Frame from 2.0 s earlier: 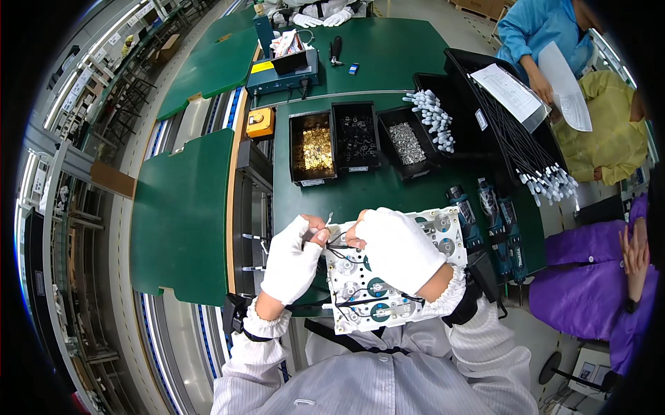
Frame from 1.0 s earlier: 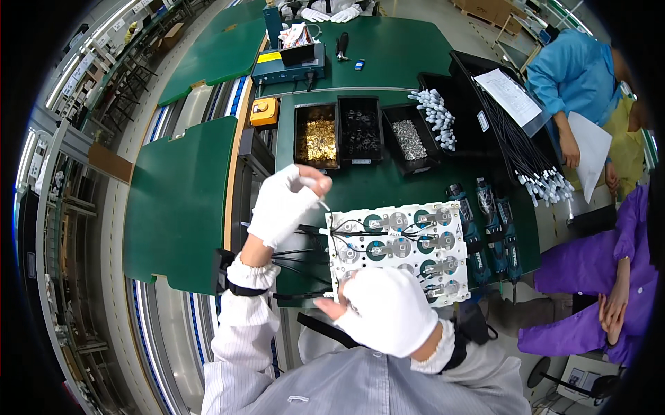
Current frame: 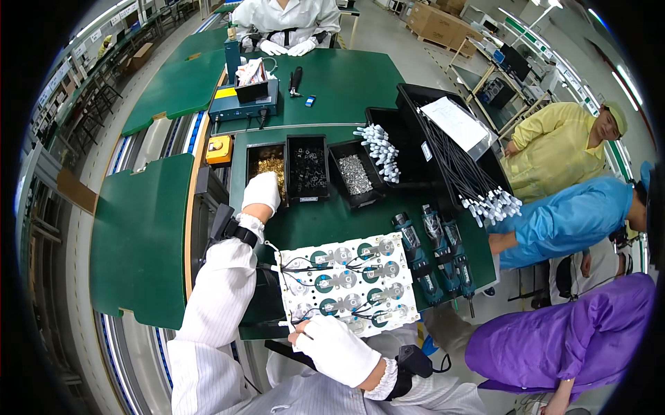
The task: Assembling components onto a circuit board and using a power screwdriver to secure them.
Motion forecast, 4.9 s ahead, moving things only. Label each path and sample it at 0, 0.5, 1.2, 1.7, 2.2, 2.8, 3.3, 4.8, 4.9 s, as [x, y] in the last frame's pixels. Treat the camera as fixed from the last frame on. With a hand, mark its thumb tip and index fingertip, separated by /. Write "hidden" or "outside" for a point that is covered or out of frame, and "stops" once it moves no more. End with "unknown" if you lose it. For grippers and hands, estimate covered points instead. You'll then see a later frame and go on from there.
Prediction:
left hand: [271, 187]/[273, 184] [267, 185]/[267, 184] [259, 180]/[262, 178] [295, 293]/[292, 291] [331, 353]/[327, 344] [313, 367]/[316, 364] [284, 335]/[287, 332] [305, 347]/[316, 333] [305, 347]/[316, 332]
right hand: [304, 348]/[294, 339] [303, 343]/[309, 341] [325, 342]/[325, 332] [361, 332]/[363, 320] [348, 354]/[346, 347] [334, 370]/[317, 361] [319, 347]/[316, 337] [313, 337]/[313, 330] [312, 336]/[310, 329]

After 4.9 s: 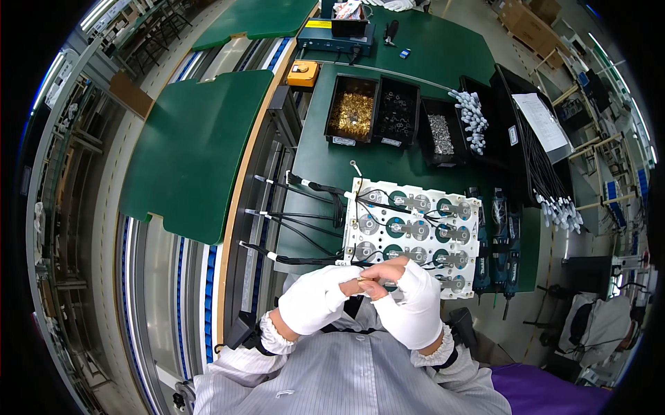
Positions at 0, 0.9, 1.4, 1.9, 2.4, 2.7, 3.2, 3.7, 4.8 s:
left hand: [348, 293]/[370, 280] [318, 257]/[321, 252] [325, 256]/[331, 249] [328, 265]/[335, 258] [336, 248]/[339, 246] [328, 240]/[332, 233] [333, 243]/[334, 235] [328, 252]/[336, 251] [350, 259]/[349, 248]
right hand: [366, 282]/[369, 273] [359, 296]/[348, 284] [347, 284]/[354, 279] [348, 252]/[354, 246] [344, 255]/[355, 245] [339, 248]/[351, 247] [354, 261]/[353, 242] [350, 265]/[333, 247] [357, 246]/[356, 237]

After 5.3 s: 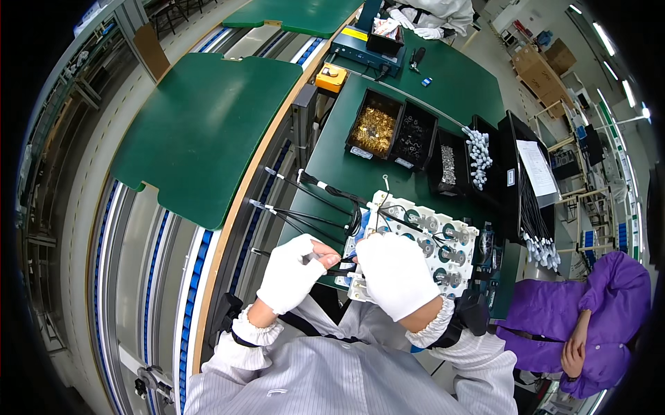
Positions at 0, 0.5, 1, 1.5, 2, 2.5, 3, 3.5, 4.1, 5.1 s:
left hand: [336, 258]/[334, 258] [336, 261]/[333, 258] [342, 255]/[340, 253] [351, 261]/[347, 258] [349, 262]/[347, 258] [339, 258]/[336, 253] [354, 232]/[352, 228] [355, 229]/[354, 224] [362, 231]/[361, 226] [344, 227]/[376, 225]
right hand: [365, 264]/[366, 257] [356, 262]/[370, 263] [372, 263]/[370, 253] [371, 269]/[365, 261] [369, 264]/[372, 260] [356, 260]/[374, 259] [369, 227]/[377, 226] [369, 237]/[373, 227] [380, 238]/[379, 225] [412, 260]/[416, 252]

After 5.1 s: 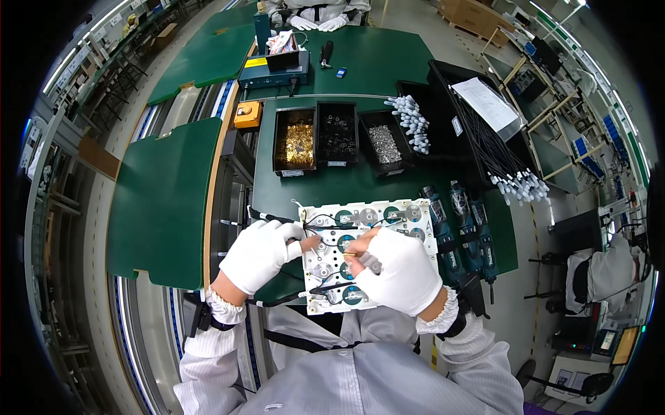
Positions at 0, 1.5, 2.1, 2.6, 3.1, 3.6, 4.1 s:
left hand: [291, 250]/[318, 237] [322, 247]/[315, 241] [305, 150]/[307, 148] [305, 150]/[306, 149] [303, 145]/[302, 144] [287, 222]/[284, 225] [297, 230]/[292, 227]
right hand: [353, 261]/[354, 253] [320, 241]/[315, 231] [319, 263]/[312, 254] [318, 268]/[309, 254] [305, 256]/[306, 248] [314, 220]/[316, 215] [310, 224]/[311, 219]

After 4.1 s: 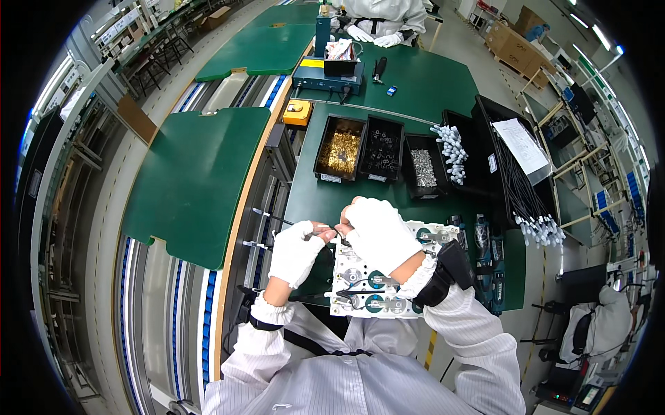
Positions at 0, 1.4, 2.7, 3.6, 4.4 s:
teal and black power screwdriver: [497, 273] [497, 273] [497, 273] [497, 273] [504, 292]
left hand: [330, 233]/[324, 229] [328, 199]/[336, 205] [345, 226]/[338, 224] [333, 244]/[331, 235] [353, 260]/[346, 234]
right hand: [345, 229]/[347, 225] [344, 209]/[342, 197] [351, 222]/[347, 213] [344, 228]/[354, 230] [499, 302]/[500, 300]

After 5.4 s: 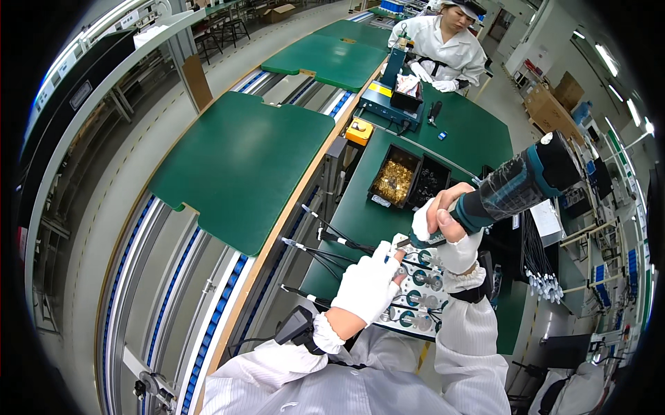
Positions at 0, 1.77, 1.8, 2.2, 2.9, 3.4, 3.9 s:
teal and black power screwdriver: [504, 192] [514, 269] [513, 269] [506, 275] [496, 270] [480, 325] [580, 313]
left hand: [403, 278]/[400, 254] [366, 301]/[372, 295] [365, 302]/[372, 295] [361, 300]/[370, 298] [364, 299]/[374, 296] [363, 299]/[373, 297] [382, 264]/[381, 256]
right hand: [435, 212]/[439, 208] [424, 303]/[438, 274] [425, 301]/[437, 274] [405, 302]/[425, 274] [454, 306]/[453, 269] [406, 344]/[415, 316] [544, 335]/[573, 305]

